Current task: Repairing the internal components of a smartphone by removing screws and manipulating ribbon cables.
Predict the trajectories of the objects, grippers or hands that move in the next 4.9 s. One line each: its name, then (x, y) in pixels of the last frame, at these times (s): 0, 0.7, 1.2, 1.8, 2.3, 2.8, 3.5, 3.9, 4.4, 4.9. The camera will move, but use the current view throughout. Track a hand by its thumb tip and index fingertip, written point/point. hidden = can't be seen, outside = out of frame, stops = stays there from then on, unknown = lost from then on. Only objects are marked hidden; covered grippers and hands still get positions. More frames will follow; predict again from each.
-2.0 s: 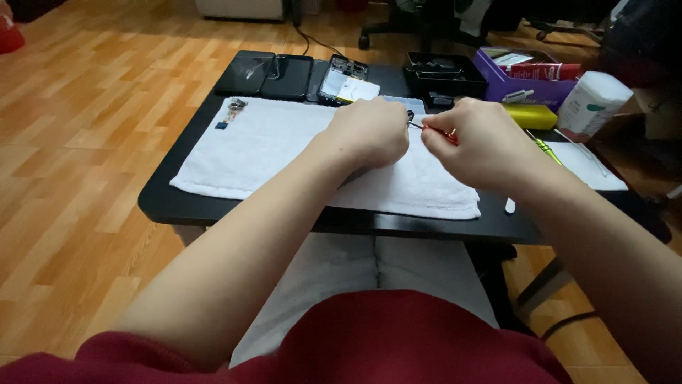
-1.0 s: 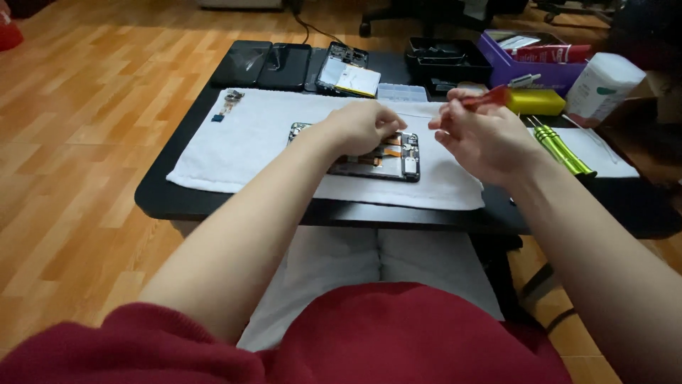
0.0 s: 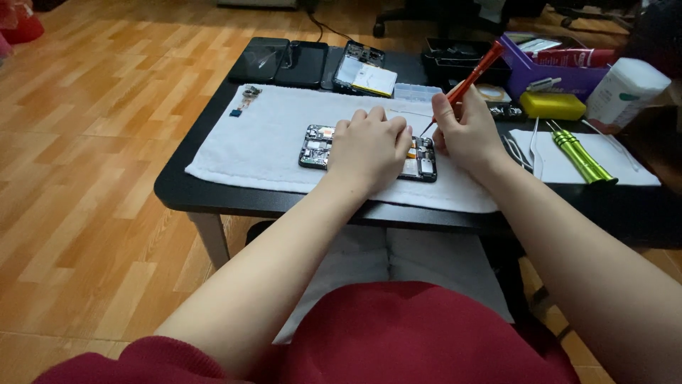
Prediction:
red precision screwdriver: (464, 86) (453, 87) (435, 80) (440, 82) (450, 89) (440, 79) (437, 87) (444, 86) stops
right hand: (436, 88)/(437, 103) (425, 113)/(424, 120) (407, 106)/(422, 117) (404, 73)/(418, 122) (422, 125)/(427, 118) (411, 82)/(434, 114) (398, 82)/(416, 118) (415, 110)/(430, 117) (403, 104)/(417, 126) (415, 120)/(429, 118)

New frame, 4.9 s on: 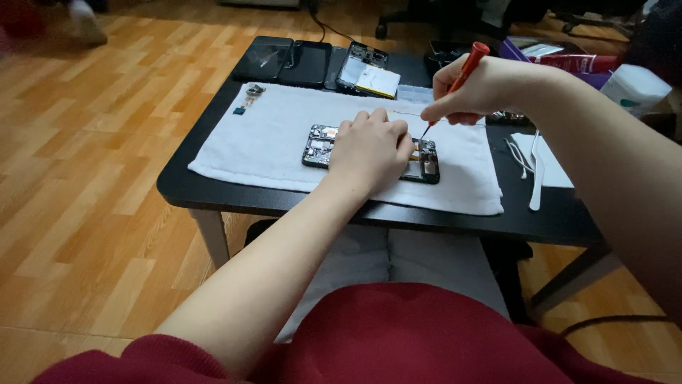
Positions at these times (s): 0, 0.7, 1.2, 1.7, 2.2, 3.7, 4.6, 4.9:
left hand: (409, 135)/(401, 142) (409, 135)/(401, 140) (409, 135)/(401, 142) (410, 136)/(402, 140) (408, 135)/(401, 143) (409, 136)/(402, 142) (428, 149)/(402, 143) (429, 149)/(403, 143)
right hand: (422, 120)/(436, 117) (409, 90)/(428, 118) (438, 130)/(429, 129) (412, 96)/(437, 118) (435, 130)/(429, 132) (413, 96)/(423, 109) (411, 85)/(429, 123) (418, 107)/(448, 122)

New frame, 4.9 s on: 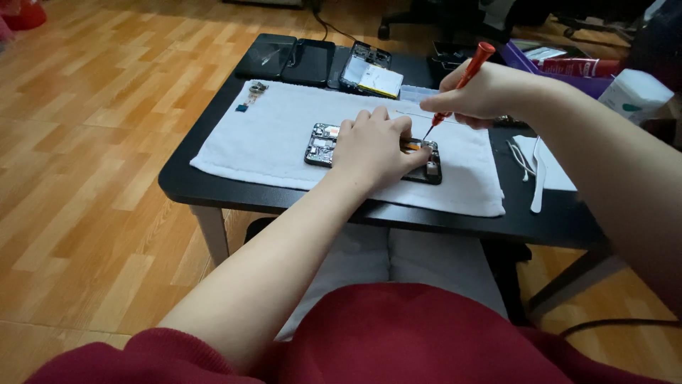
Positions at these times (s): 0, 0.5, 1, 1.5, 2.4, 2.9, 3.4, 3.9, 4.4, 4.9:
red precision screwdriver: (458, 87) (474, 79) (485, 140) (477, 148) stops
small phone speaker module: hidden hidden (434, 162) (434, 162) (435, 159) (441, 152) (445, 128) (361, 111) (360, 114) (357, 116)
left hand: (431, 149)/(406, 143) (433, 151)/(405, 144) (425, 137)/(432, 130) (420, 137)/(434, 139) (426, 132)/(442, 124) (449, 115)/(451, 109) (447, 80)/(450, 77) (338, 84)/(340, 83) (331, 90)/(337, 89) (328, 98)/(337, 98)
right hand: (421, 107)/(451, 122) (452, 104)/(455, 103) (454, 130)/(449, 119) (441, 155)/(444, 128) (439, 157)/(448, 124) (450, 150)/(449, 129) (450, 154)/(449, 130) (449, 152)/(448, 132) (451, 153)/(449, 133) (453, 140)/(449, 127)

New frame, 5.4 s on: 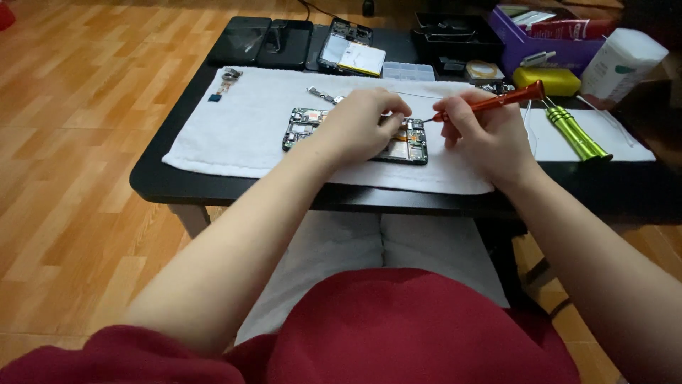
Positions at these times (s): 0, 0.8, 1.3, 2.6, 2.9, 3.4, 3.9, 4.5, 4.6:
red precision screwdriver: (487, 105) (484, 103) (486, 104) (482, 105) (482, 104) (482, 107) (486, 105) (501, 98) (502, 98)
left hand: (399, 117)/(406, 117) (400, 127)/(408, 122) (400, 128)/(408, 122) (398, 131)/(410, 125) (398, 131)/(409, 125) (391, 135)/(406, 130) (393, 137)/(409, 130) (394, 143)/(405, 118) (417, 150)/(417, 115)
right hand: (450, 97)/(435, 110) (446, 101)/(442, 101) (449, 100)/(445, 106) (446, 99)/(439, 111) (447, 97)/(438, 110) (449, 97)/(439, 112) (452, 96)/(440, 111) (476, 85)/(458, 108) (475, 87)/(460, 110)

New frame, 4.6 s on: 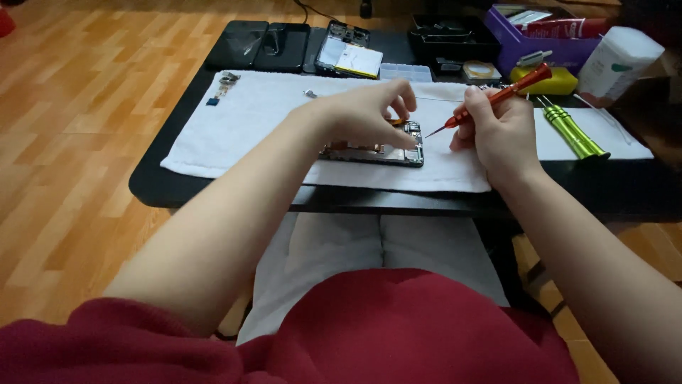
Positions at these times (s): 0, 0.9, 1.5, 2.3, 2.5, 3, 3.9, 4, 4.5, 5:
red precision screwdriver: (497, 98) (490, 98) (499, 96) (498, 96) (498, 98) (491, 98) (482, 102) (482, 102) (521, 86) (509, 95)
left hand: (413, 152)/(412, 117) (410, 150)/(416, 131) (411, 135)/(412, 126) (389, 94)/(383, 90) (405, 118)/(400, 108) (409, 133)/(402, 105) (409, 139)/(405, 113) (409, 136)/(407, 114) (428, 147)/(413, 138) (418, 175)/(411, 135)
right hand: (470, 88)/(455, 111) (461, 87)/(447, 115) (474, 79)/(455, 107) (474, 78)/(459, 99) (476, 79)/(456, 99) (467, 84)/(453, 105) (453, 94)/(445, 110) (451, 94)/(446, 111) (508, 62)/(483, 86) (485, 96)/(480, 94)

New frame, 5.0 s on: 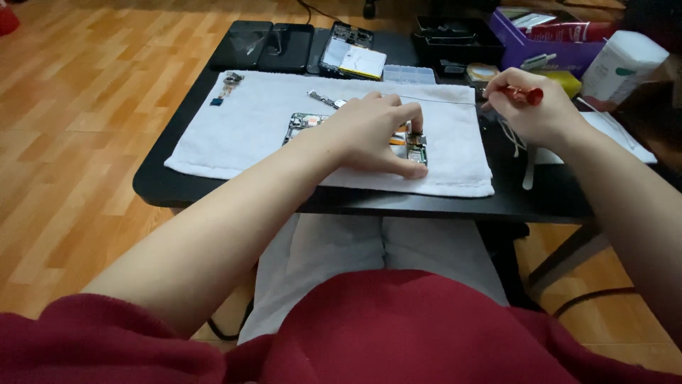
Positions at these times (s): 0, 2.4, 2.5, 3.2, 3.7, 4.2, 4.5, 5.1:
red precision screwdriver: (516, 95) (437, 31) (436, 31) (429, 32) (431, 69) (430, 166) (431, 179) (420, 189)
opened smartphone with orange ribbon cables: (357, 143) (370, 139) stops
thin antenna wire: (432, 100) (375, 115) (374, 112) (360, 124) (357, 131) (363, 142) (352, 140) (357, 142)
left hand: (423, 175)/(416, 134) (387, 47)/(387, 59) (382, 50)/(381, 58) (369, 74)/(366, 80) (353, 83)/(352, 87) (324, 96)/(325, 99) (304, 93)/(307, 89) (310, 119)/(314, 115)
right hand: (491, 97)/(486, 94) (386, 41)/(386, 29) (385, 41)/(385, 28) (380, 45)/(385, 42) (389, 83)/(390, 59) (412, 174)/(415, 152) (409, 191)/(416, 165) (403, 183)/(409, 174)

